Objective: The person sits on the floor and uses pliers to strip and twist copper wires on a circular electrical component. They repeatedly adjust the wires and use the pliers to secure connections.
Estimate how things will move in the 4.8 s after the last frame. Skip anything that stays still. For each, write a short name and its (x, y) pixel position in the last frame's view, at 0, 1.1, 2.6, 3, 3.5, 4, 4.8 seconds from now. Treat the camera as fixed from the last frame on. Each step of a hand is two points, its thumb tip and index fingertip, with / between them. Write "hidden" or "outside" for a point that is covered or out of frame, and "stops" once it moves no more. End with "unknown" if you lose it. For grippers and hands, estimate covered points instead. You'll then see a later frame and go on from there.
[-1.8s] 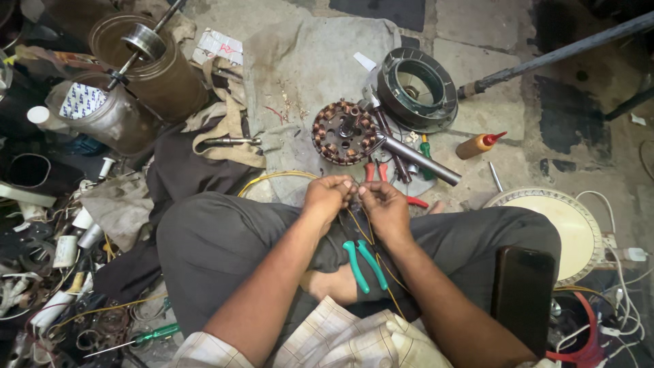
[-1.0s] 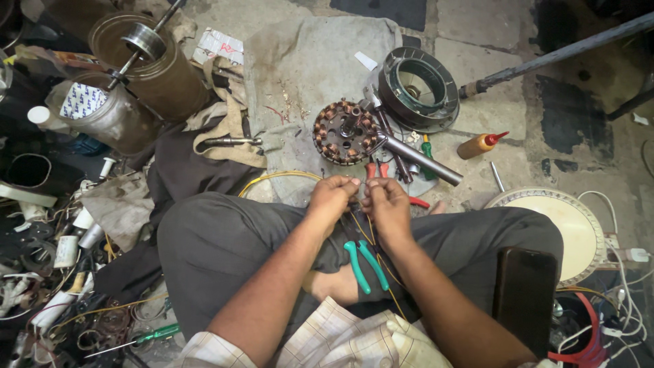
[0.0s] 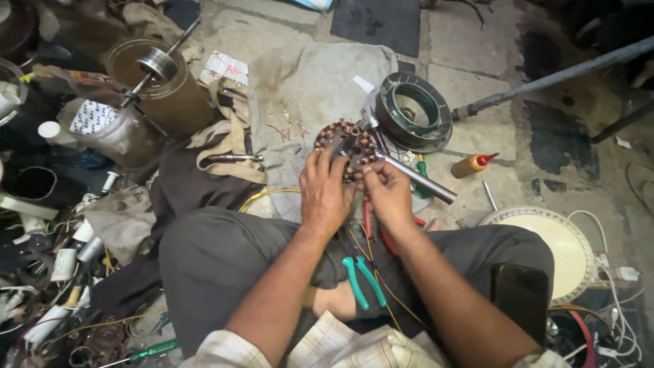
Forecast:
round stator with copper coils: (345, 149) (344, 147) (359, 149) stops
short thin wire piece: (363, 174) (386, 177) (378, 179) (354, 219) (348, 238) (341, 226) (355, 221)
left hand: (354, 188)/(345, 157) (324, 168)/(304, 157) (301, 160)/(295, 167) (305, 168)/(298, 166) outside outside (254, 288)/(183, 239)
right hand: (367, 170)/(362, 172) (395, 179)/(393, 170) (374, 198)/(371, 188) (365, 231)/(361, 221) (361, 245)/(358, 237) (353, 237)/(350, 227) (371, 233)/(365, 223)

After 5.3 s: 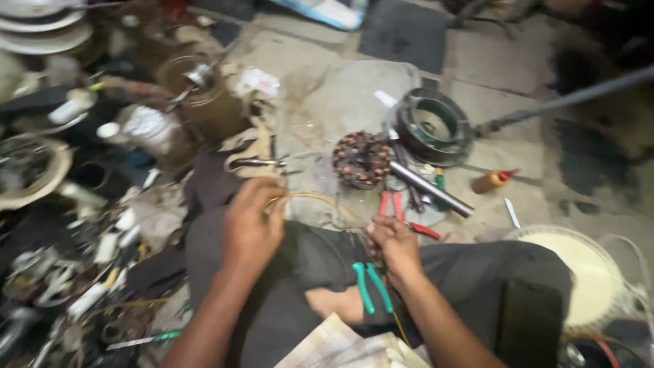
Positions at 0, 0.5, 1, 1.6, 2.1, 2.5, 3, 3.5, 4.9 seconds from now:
teal-handled long-nose pliers: (368, 277) (368, 277) (368, 277) (368, 277) (368, 277) (368, 277) (368, 277) (363, 281) (403, 210)
short thin wire piece: (366, 213) (367, 191) (362, 189) (370, 184) (369, 181) hidden hidden hidden (369, 168)
left hand: (283, 201)/(280, 194) (354, 201)/(361, 185) (356, 187)/(363, 178) (364, 182)/(362, 182) (363, 171)/(359, 173) (363, 169)/(358, 169) (361, 168)/(356, 170) (358, 168)/(357, 170) (364, 165)/(359, 165)
right hand: (370, 229)/(373, 220) (373, 196)/(370, 196) (367, 195)/(366, 191) (372, 188)/(371, 187) (378, 185)/(375, 183) (384, 176)/(379, 181) (387, 179)/(378, 182) (350, 257)/(366, 239) (420, 246)/(422, 225)

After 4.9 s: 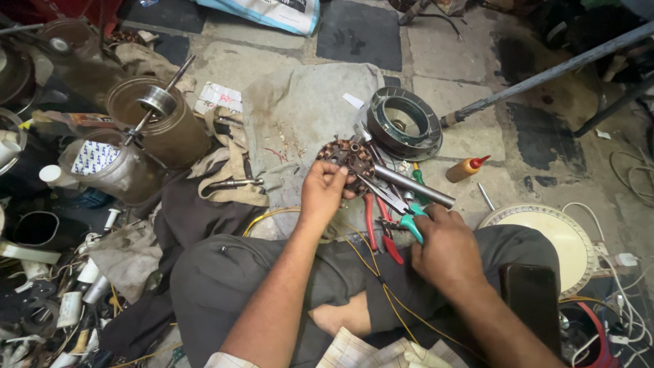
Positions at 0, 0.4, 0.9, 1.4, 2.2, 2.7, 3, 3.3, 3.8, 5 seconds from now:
teal-handled long-nose pliers: (404, 214) (404, 218) (407, 217) (408, 216) (387, 248) (392, 241) (392, 243) (385, 242) (372, 244) (387, 229)
short thin wire piece: (353, 174) (354, 180) (354, 182) (353, 181) (355, 186) (356, 184) (358, 188) (349, 187) (347, 183) (345, 178)
left hand: (345, 170)/(339, 171) (352, 183)/(347, 172) (353, 182)/(352, 170) (350, 184)/(352, 174) (351, 187)/(358, 178) (350, 188)/(359, 178) (354, 185)/(358, 182) (346, 171)/(341, 180) (343, 168)/(336, 179) (336, 171)/(335, 177)
right hand: (419, 243)/(416, 222) (416, 246)/(417, 226) (422, 244)/(420, 227) (423, 242)/(420, 224) (405, 278)/(384, 260) (408, 265)/(400, 255) (402, 271)/(400, 262) (391, 279)/(388, 271) (372, 280)/(371, 271) (395, 258)/(395, 231)

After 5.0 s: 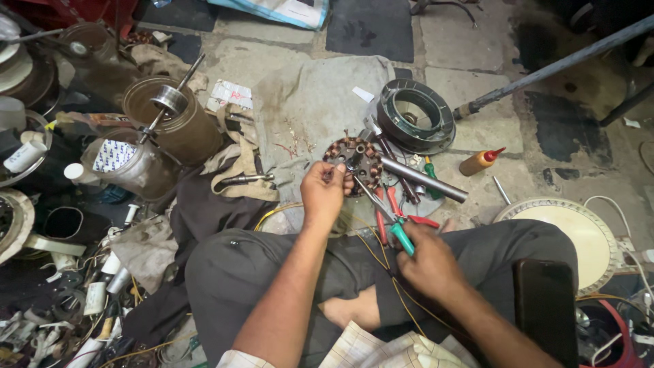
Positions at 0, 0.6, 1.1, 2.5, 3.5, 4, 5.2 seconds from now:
teal-handled long-nose pliers: (394, 223) (396, 222) (398, 224) (395, 234) (384, 262) stops
short thin wire piece: (352, 173) (360, 170) (359, 177) (361, 179) (365, 177) (373, 185) (359, 188)
left hand: (343, 165)/(342, 172) (349, 182)/(349, 160) (356, 181)/(356, 175) (351, 173)/(352, 170) (351, 173)/(350, 166) (351, 172)/(349, 162) (339, 193)/(340, 187)
right hand: (403, 252)/(403, 226) (402, 253)/(398, 241) (408, 255)/(406, 233) (397, 267)/(392, 257) (376, 181)/(381, 175) (386, 192)/(384, 182) (392, 182)/(387, 181)

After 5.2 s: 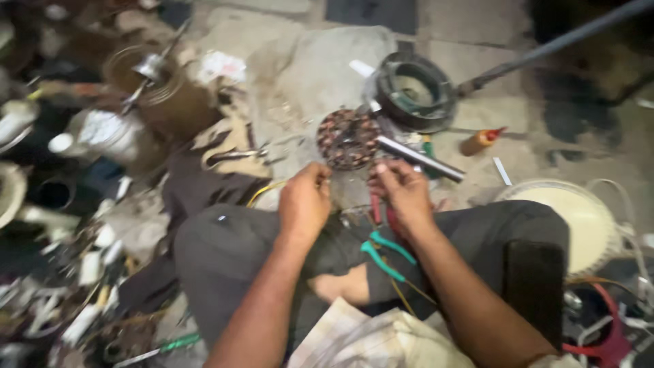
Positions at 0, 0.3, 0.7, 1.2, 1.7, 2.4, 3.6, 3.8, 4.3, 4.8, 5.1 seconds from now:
round stator with copper coils: (348, 139) (348, 139) (348, 139) (348, 139) (348, 139) (348, 139) (348, 139) (348, 139) (348, 139) (334, 146) (333, 147)
short thin wire piece: (344, 175) (341, 176) (342, 180) (331, 168) (345, 174) (356, 176) (349, 176) (350, 176) (349, 176) (362, 169) (364, 164)
left hand: (323, 181)/(324, 174) (328, 189)/(322, 168) (330, 182)/(331, 168) (326, 174)/(323, 165) (326, 175)/(322, 168) (338, 187)/(334, 173) (328, 176)/(322, 171) (327, 176)/(321, 172) (323, 171)/(310, 174) (350, 176)/(356, 167) (346, 172)/(355, 160)
right hand: (379, 169)/(375, 167) (360, 183)/(358, 175) (354, 190)/(349, 184) (335, 160)/(342, 156) (373, 171)/(369, 172) (371, 173)/(367, 176) (371, 177)/(371, 174) (373, 184)/(376, 178) (374, 182)/(375, 178) (385, 171)/(370, 174) (371, 171)/(370, 160)

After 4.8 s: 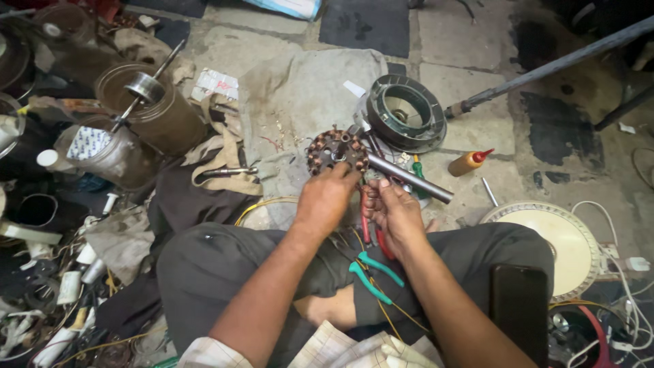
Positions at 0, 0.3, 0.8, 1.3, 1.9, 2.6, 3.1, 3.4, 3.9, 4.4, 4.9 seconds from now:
short thin wire piece: (363, 181) (365, 176) (362, 169) (360, 167) (357, 168) (362, 167) (363, 164) (359, 163) (360, 166) (349, 168) (347, 166)
left hand: (351, 187)/(357, 178) (347, 183)/(356, 172) (343, 186)/(355, 168) (348, 182)/(352, 172) (353, 174)/(357, 165) (353, 171)/(355, 167) (352, 176)/(360, 162) (355, 169)/(356, 163) (352, 160)/(350, 152) (348, 154)/(343, 156) (347, 152)/(342, 155)
right hand: (385, 183)/(370, 186) (371, 183)/(371, 173) (368, 173)/(371, 167) (365, 175)/(362, 169) (364, 168)/(364, 163) (371, 169)/(372, 166) (371, 168)/(373, 165) (367, 167)/(369, 162) (372, 176)/(376, 150) (349, 182)/(352, 176) (348, 176)/(353, 170)

